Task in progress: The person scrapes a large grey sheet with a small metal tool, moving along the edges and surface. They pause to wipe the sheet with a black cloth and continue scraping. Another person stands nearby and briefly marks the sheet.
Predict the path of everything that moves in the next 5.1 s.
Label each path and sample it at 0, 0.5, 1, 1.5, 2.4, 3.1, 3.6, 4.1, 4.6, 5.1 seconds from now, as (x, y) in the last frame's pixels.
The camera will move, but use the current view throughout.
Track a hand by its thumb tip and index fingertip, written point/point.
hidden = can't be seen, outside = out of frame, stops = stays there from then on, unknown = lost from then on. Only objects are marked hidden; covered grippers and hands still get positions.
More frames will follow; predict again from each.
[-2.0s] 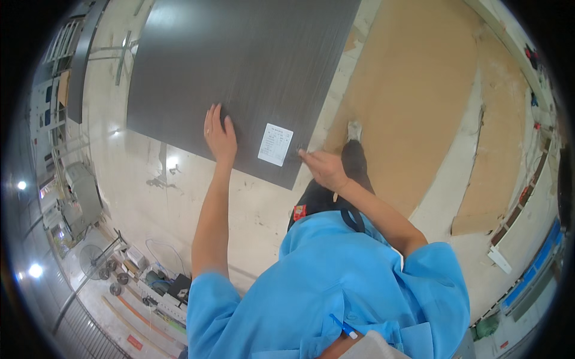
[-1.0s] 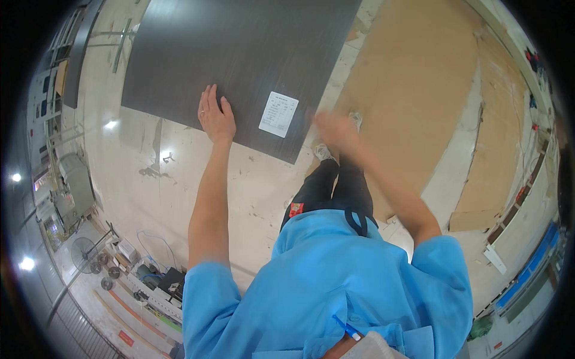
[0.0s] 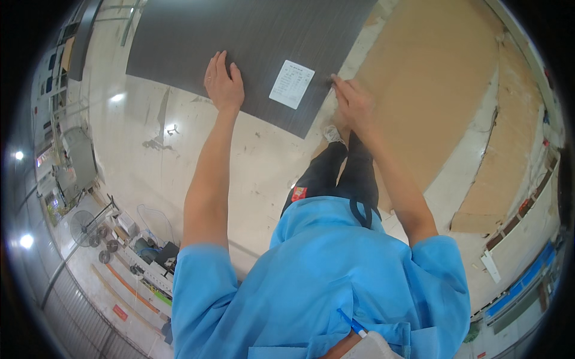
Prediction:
small flat metal scraper blade: (332, 79) (317, 102) (409, 128) (411, 147) (407, 65) (362, 121) (322, 143) (310, 126) (311, 128) (374, 132)
left hand: (234, 64)/(224, 51) (234, 64)/(224, 52) (326, 92)/(330, 69) (365, 12)/outside (329, 81)/(335, 60) (313, 140)/(321, 121) (314, 140)/(316, 142) (302, 127)/(303, 128) (300, 126)/(301, 128) (302, 148)/(320, 139)
right hand: (337, 92)/(334, 76) (320, 125)/(313, 115) (405, 134)/(406, 127) (406, 147)/(403, 145) (405, 70)/(403, 72) (355, 128)/(359, 126) (324, 135)/(327, 135) (317, 121)/(316, 122) (319, 123)/(319, 124) (382, 119)/(380, 114)

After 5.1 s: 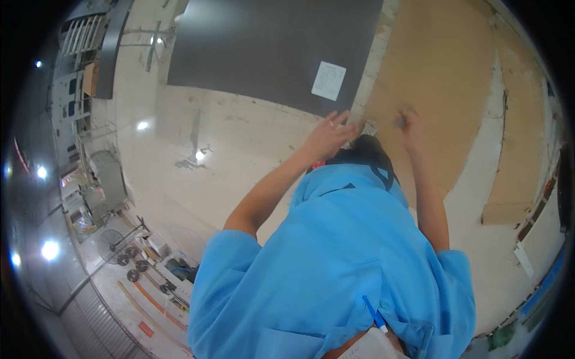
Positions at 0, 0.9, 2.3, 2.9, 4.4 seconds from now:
small flat metal scraper blade: (401, 120) (331, 129) (298, 109) (310, 108) (246, 106)
left hand: (341, 140)/(356, 130) (324, 125)/(329, 122) (300, 102)/(303, 103) (306, 100)/(307, 101) (229, 85)/(239, 80)
right hand: (405, 108)/(402, 104) (330, 136)/(334, 135) (297, 122)/(302, 118) (310, 120)/(314, 116) (243, 110)/(247, 106)

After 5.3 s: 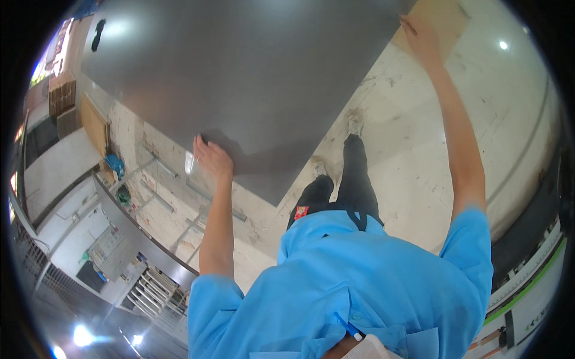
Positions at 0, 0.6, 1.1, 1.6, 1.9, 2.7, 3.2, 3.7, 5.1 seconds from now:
small flat metal scraper blade: (402, 17) (305, 156) (330, 114) (304, 162) (269, 215) outside (357, 71) outside outside
left hand: (210, 142)/(199, 136) (218, 128)/(204, 124) (217, 129)/(204, 124) (217, 131)/(204, 125) (217, 129)/(204, 123) (257, 54)/(235, 43) (255, 58)/(234, 46) (253, 60)/(232, 48) unknown
right hand: (402, 20)/(401, 14) (311, 165)/(304, 158) (333, 122)/(330, 114) (311, 172)/(303, 164) (283, 216)/(277, 212) outside (363, 89)/(356, 76) outside outside

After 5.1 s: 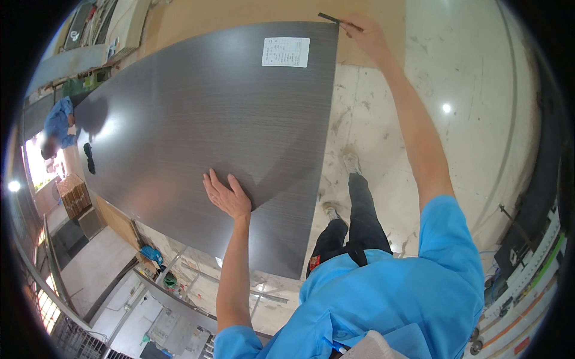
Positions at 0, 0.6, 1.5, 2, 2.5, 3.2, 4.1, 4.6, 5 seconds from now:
small flat metal scraper blade: (334, 20) (340, 23) (338, 56) (316, 190) (305, 244) (304, 247) (347, 59) (341, 33) (312, 192)
right hand: (342, 25)/(338, 19) (344, 30)/(341, 24) (343, 62)/(339, 52) (324, 197)/(315, 192) (312, 247)/(303, 244) (313, 251)/(304, 248) (349, 66)/(352, 61) (342, 38)/(341, 31) (323, 193)/(313, 189)

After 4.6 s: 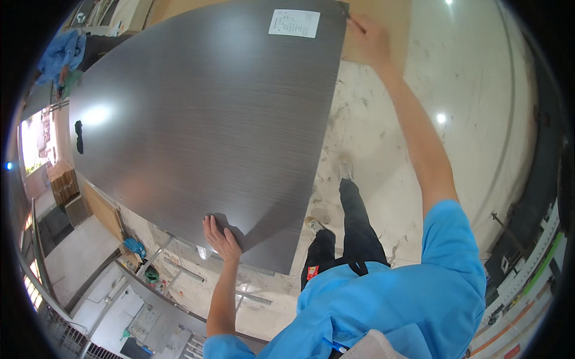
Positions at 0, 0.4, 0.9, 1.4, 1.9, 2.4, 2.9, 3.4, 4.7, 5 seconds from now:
small flat metal scraper blade: (349, 17) (309, 172) (358, 18) (317, 164) (291, 276) (316, 257) (336, 251) (339, 247) (292, 259) (288, 257)
left hand: (226, 228)/(211, 217) (226, 228)/(210, 216) (227, 228)/(212, 215) (229, 218)/(213, 207) (246, 255)/(234, 248) (301, 257)/(301, 251) (247, 258)/(247, 254) (271, 253)/(276, 250) (287, 251)/(289, 252) (283, 251)/(284, 253)
right hand: (350, 21)/(349, 16) (321, 175)/(310, 170) (349, 15)/(349, 10) (324, 171)/(317, 164) (303, 271)/(293, 270) (313, 259)/(316, 257) (333, 251)/(335, 253) (334, 250)/(336, 244) (294, 263)/(297, 262) (291, 263)/(294, 262)

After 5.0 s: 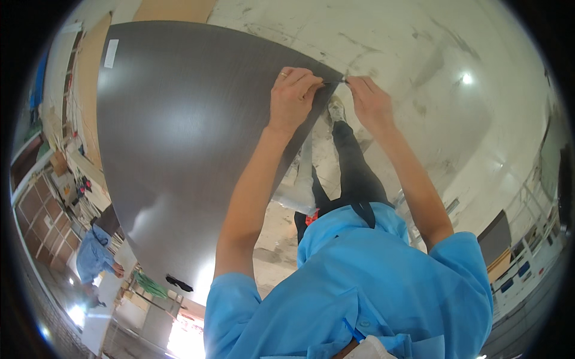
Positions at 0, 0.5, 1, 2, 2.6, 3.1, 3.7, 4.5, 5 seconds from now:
small flat metal scraper blade: (335, 83) (300, 141) (347, 77) (269, 192) (254, 218) (254, 224) (235, 258) (241, 250) (231, 269)
left hand: (318, 84)/(319, 81) (286, 143)/(284, 140) (328, 74)/(328, 74) (259, 195)/(256, 194) (240, 220)/(241, 220) (245, 225)/(244, 224) (229, 258)/(227, 258) (232, 254)/(232, 253) (224, 269)/(224, 269)
right hand: (353, 87)/(349, 79) (316, 150)/(313, 140) (359, 80)/(360, 75) (283, 194)/(280, 191) (269, 221)/(265, 215) (265, 225)/(262, 223) (244, 259)/(241, 256) (248, 249)/(248, 246) (237, 270)/(236, 268)

